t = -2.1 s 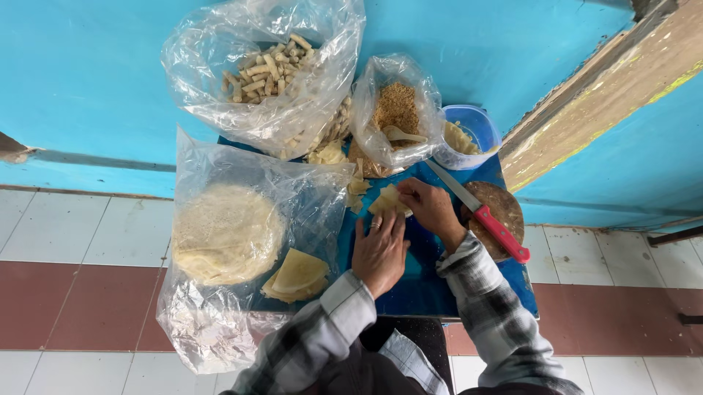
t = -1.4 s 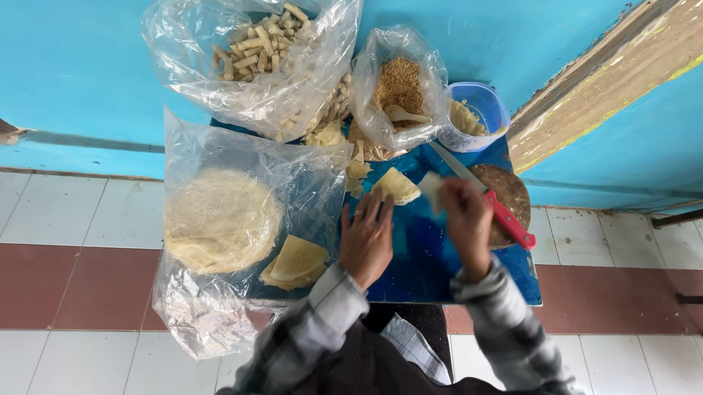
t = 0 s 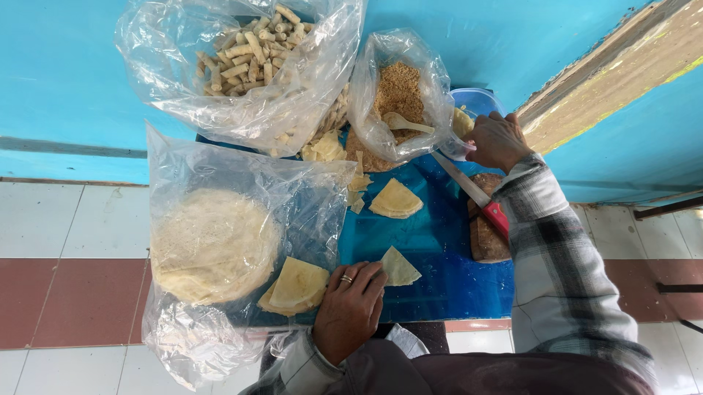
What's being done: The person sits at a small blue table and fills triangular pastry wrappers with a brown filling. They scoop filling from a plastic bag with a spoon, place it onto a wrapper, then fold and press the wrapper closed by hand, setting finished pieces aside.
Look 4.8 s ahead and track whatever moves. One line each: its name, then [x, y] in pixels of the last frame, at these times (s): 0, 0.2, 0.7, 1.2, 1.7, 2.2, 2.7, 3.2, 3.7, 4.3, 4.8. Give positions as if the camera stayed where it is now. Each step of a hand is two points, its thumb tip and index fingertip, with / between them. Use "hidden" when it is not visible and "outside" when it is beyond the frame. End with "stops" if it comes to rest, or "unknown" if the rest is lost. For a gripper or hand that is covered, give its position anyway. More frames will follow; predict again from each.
right hand: [463, 162]/[462, 143] [462, 159]/[459, 143] [468, 158]/[465, 136] [415, 274]/[386, 254] [426, 263]/[396, 248] [440, 140]/[434, 126] [462, 155]/[461, 145] [454, 166]/[458, 153] [424, 268]/[393, 251] [421, 277]/[390, 256] [434, 211]/[430, 202]

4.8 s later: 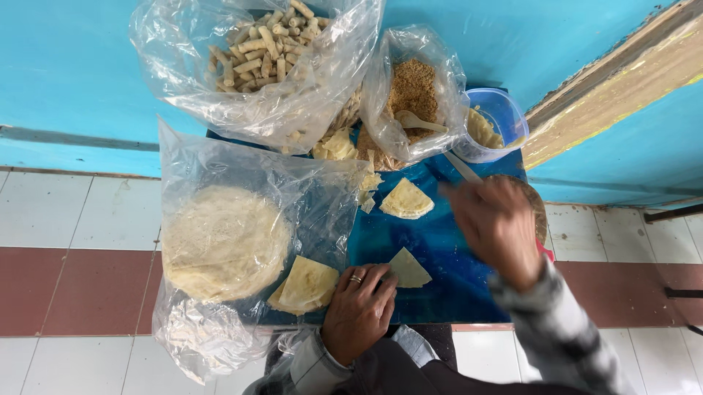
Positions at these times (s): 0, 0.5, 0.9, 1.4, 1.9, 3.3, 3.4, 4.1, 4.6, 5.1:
small white plastic spoon: [418, 123] [417, 121] [430, 113] [439, 130] [418, 264] [447, 145] [431, 109] [412, 122] stops
left hand: [392, 295]/[393, 279] [391, 292]/[390, 279] [389, 289]/[387, 274] [388, 286]/[387, 274] [398, 267]/[394, 240] [384, 273]/[375, 274] [383, 273]/[376, 273] [382, 275]/[374, 275] [393, 281]/[393, 267] [388, 278]/[390, 271]
right hand: [453, 207]/[448, 198] [430, 111]/[429, 113] [446, 109]/[448, 106] [457, 129]/[458, 124] [433, 266]/[429, 256] [473, 153]/[470, 136] [446, 104]/[441, 93] [421, 282]/[425, 276] [409, 288]/[418, 268] [405, 286]/[403, 272]

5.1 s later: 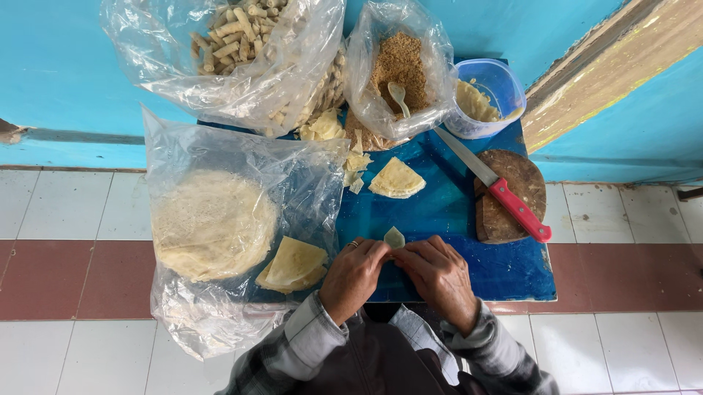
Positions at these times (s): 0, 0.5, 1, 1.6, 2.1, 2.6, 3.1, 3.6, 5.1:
thin triangular pastry wrapper: [393, 244] [392, 242] [393, 239] [393, 238] [393, 236] [393, 233] [390, 229] outside hidden
thin triangular pastry wrapper: [294, 262] [294, 262] [294, 262] [294, 262] [294, 262] [294, 262] [294, 262] [294, 262] [308, 233]
left hand: [383, 258]/[385, 251] [386, 244]/[383, 238] [389, 250]/[388, 245] [385, 249]/[386, 242] [384, 249]/[389, 231] [386, 239]/[388, 227] [386, 224]/[380, 228] [346, 282]/[357, 283] [310, 282]/[303, 265]
right hand: [399, 266]/[396, 251] [399, 250]/[397, 244] [393, 248]/[401, 242] [397, 244]/[397, 236] [400, 244]/[399, 236] [403, 243]/[397, 221] [392, 244]/[391, 210] [336, 24]/outside [320, 218]/[318, 213]

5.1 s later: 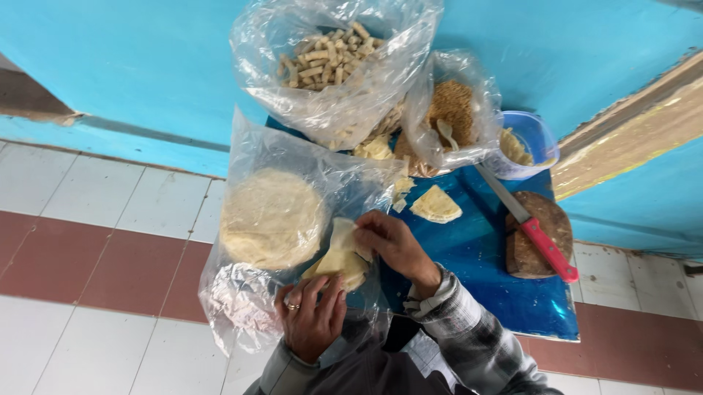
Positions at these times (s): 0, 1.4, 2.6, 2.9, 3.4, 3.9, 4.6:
thin triangular pastry wrapper: [344, 246] [433, 268] stops
small white plastic spoon: [448, 134] [452, 120] [477, 174] [451, 258] [449, 265] [449, 265] [457, 262]
left hand: [342, 292]/[338, 275] [417, 295]/[415, 279] [414, 273]/[418, 260] [415, 257]/[414, 238] [424, 264]/[421, 238] [429, 269]/[426, 238] [416, 277]/[419, 264]
right hand: [358, 234]/[355, 229] [461, 122]/[466, 130] [507, 183]/[504, 180] [475, 262]/[475, 256] [472, 272]/[471, 264] [475, 279]/[473, 271] [489, 270]/[486, 266]

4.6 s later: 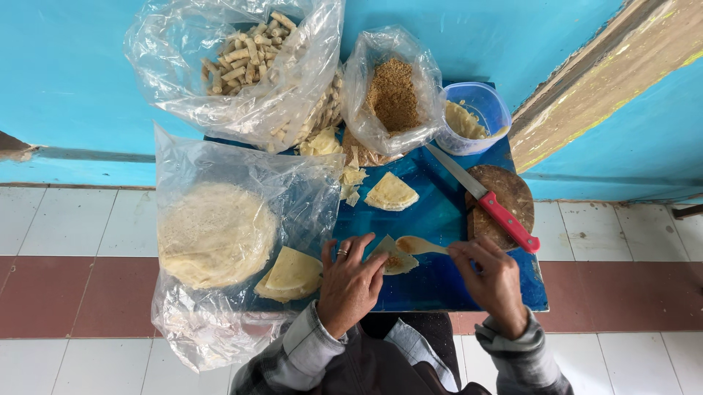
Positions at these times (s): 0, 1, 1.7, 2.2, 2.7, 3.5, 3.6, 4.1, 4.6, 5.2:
small white plastic spoon: [424, 247] [398, 116] stops
right hand: [455, 252]/[452, 247] [459, 164]/[461, 134] [448, 155]/[455, 138] [463, 160]/[466, 141] [452, 165]/[441, 156] [428, 246]/[405, 231] [416, 250]/[397, 240] [416, 245]/[394, 238] [423, 252]/[401, 242] [430, 140]/[420, 127]

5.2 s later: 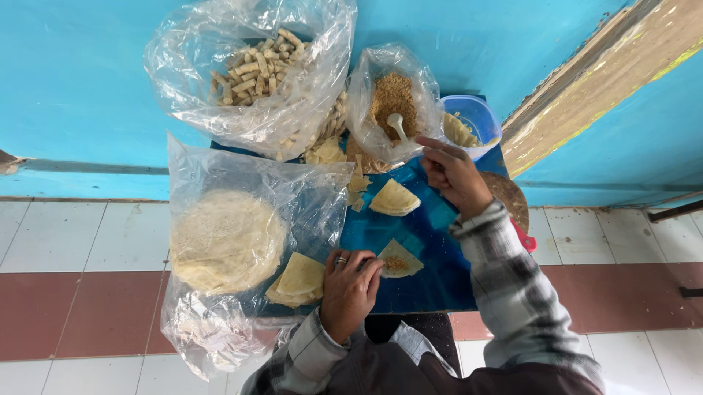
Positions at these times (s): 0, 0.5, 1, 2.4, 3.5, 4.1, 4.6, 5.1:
thin triangular pastry wrapper: [398, 261] [395, 261] [394, 261] [392, 253] [392, 251] [391, 246] [390, 247] [383, 256]
left hand: [379, 270]/[380, 263] [379, 266]/[372, 268] [389, 276]/[384, 258] [387, 257]/[382, 252] [384, 260]/[385, 257] [384, 252]/[387, 245] [384, 249]/[383, 242] [380, 254]/[375, 266]
right hand: [428, 149]/[417, 136] [413, 268]/[419, 261] [403, 276]/[412, 260] [396, 276]/[395, 263] [396, 261]/[398, 252] [398, 258]/[400, 246] [396, 255]/[393, 236] [396, 260]/[388, 247]

